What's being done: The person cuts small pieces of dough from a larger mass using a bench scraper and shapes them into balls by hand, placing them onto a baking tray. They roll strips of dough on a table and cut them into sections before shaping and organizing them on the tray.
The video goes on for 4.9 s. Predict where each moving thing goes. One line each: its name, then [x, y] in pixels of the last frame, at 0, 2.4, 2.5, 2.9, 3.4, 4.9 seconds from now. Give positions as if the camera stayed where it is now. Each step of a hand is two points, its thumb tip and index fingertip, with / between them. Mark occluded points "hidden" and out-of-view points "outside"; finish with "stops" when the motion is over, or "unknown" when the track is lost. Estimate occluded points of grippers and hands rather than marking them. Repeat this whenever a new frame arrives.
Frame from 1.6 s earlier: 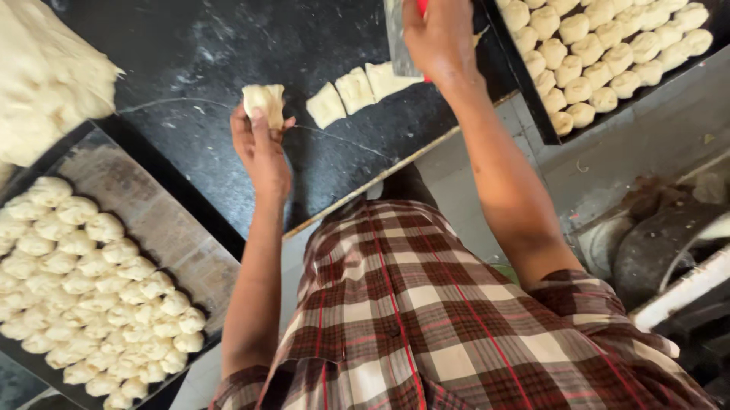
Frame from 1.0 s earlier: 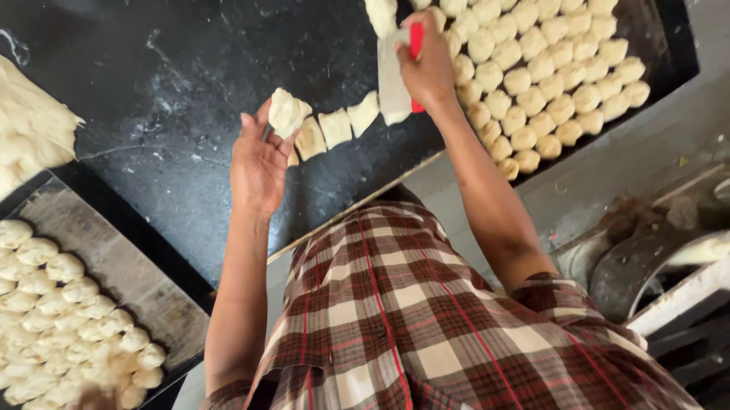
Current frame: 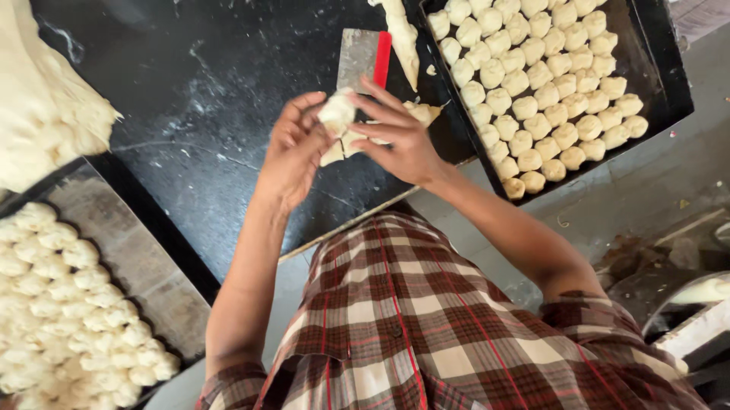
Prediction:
cut dough piece: [344, 157] [344, 157] [329, 96] [268, 85] [256, 107] [311, 75]
left hand: [332, 131]/[325, 104] [334, 134]/[332, 107] [306, 141]/[306, 119] [259, 99]/[268, 94] [279, 116]/[286, 98] [321, 84]/[317, 60]

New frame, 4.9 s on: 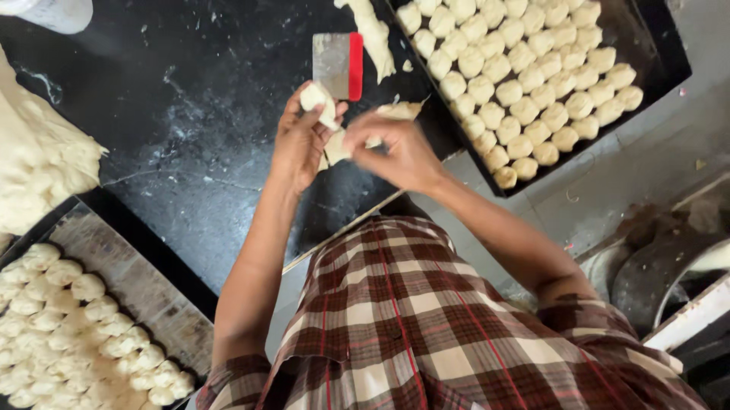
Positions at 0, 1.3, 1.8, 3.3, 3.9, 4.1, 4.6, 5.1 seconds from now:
cut dough piece: [323, 162] hidden [285, 130] [291, 112] [340, 107] [377, 106] hidden hidden
long dough strip: [372, 31] [372, 31] [350, 6] [357, 20] stops
small dough scrap: hidden hidden hidden [325, 187] [305, 143] [298, 128] [298, 128] [292, 135]
left hand: [322, 102]/[313, 78] [430, 71]/[417, 13] [288, 116]/[285, 108] [281, 120]/[272, 106] [332, 112]/[336, 91] [381, 116]/[399, 79] [482, 58]/outside [322, 140]/[323, 122]
right hand: [358, 147]/[350, 134] outside [361, 41]/[356, 32] [303, 184]/[305, 176] [354, 134]/[348, 123] [393, 90]/[394, 50] [626, 2]/outside [440, 33]/[440, 17]

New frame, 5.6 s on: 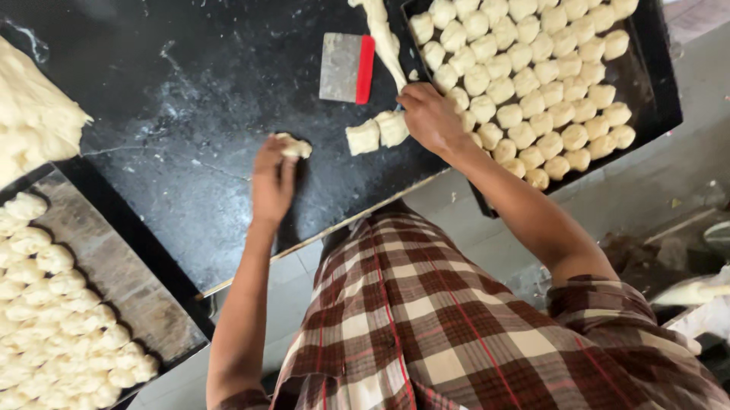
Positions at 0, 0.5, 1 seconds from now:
cut dough piece: [294, 147] [305, 143] [312, 169]
long dough strip: [382, 34] [372, 55] [372, 55]
left hand: [288, 159]/[284, 150] [295, 149]/[296, 138] [309, 162]/[323, 137]
right hand: [408, 111]/[400, 102] [316, 151]/[309, 126] [325, 171]/[317, 157]

